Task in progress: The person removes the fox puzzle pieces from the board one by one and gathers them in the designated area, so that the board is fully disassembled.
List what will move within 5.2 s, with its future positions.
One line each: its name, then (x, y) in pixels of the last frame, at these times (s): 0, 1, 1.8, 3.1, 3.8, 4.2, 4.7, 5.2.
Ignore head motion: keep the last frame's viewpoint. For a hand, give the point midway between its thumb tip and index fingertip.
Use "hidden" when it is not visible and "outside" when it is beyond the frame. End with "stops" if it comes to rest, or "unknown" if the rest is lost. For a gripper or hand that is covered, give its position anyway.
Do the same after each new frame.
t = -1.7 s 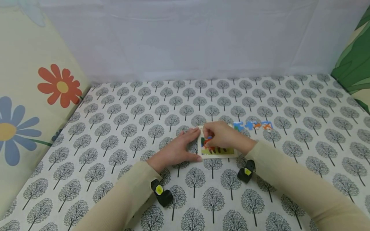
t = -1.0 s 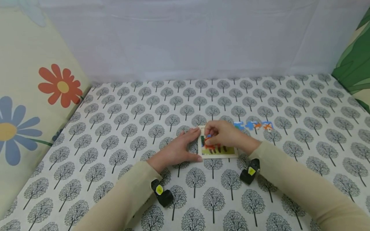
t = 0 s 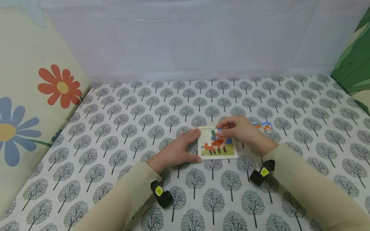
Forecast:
puzzle piece with green tree and orange patch: (216, 135) (235, 138) (239, 137) (239, 138) hidden hidden hidden hidden
right hand: (204, 130) (226, 135) (228, 136) (227, 135) (221, 134) (217, 135) (210, 136) (204, 137)

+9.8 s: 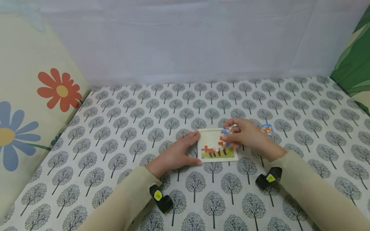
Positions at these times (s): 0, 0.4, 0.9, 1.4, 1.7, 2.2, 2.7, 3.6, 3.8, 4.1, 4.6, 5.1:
orange and blue fox body puzzle piece: (225, 136) (235, 136) (249, 137) (258, 141) (258, 142) (257, 142) (257, 142) (257, 144) (257, 144) hidden hidden hidden
right hand: (210, 132) (218, 129) (233, 130) (242, 134) (240, 135) (240, 136) (240, 136) (234, 131) (231, 131) (227, 132) (217, 135) (212, 139)

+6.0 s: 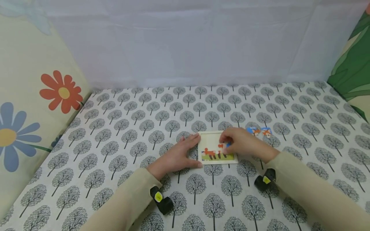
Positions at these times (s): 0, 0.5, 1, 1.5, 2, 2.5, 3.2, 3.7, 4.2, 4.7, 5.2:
white, orange and blue fox chest puzzle piece: (225, 145) (224, 145) (223, 145) (223, 145) (224, 145) (224, 145) (227, 141) (233, 139) (243, 140) (254, 140) (264, 140)
right hand: (209, 146) (210, 147) (210, 147) (209, 146) (210, 148) (211, 147) (210, 144) (218, 142) (227, 140) (237, 139) (250, 139)

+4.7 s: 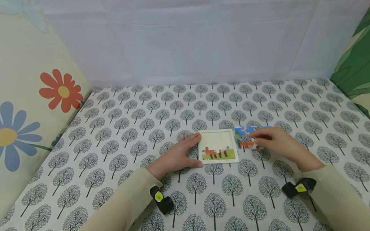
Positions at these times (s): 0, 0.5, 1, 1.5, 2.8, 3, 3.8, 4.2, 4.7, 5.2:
white, orange and blue fox chest puzzle piece: (255, 139) (266, 139) (272, 142) stops
right hand: (238, 138) (251, 138) (256, 137) (254, 138) (254, 131) (254, 128) (242, 126) (232, 130) (220, 136) (210, 143)

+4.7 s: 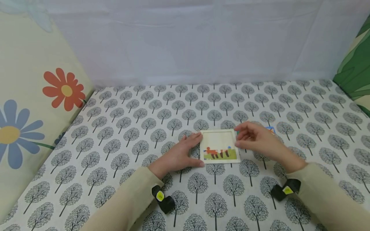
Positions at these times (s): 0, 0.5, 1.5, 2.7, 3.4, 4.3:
right hand: (221, 136) (211, 143) (197, 151) (199, 154) (197, 153) (199, 146)

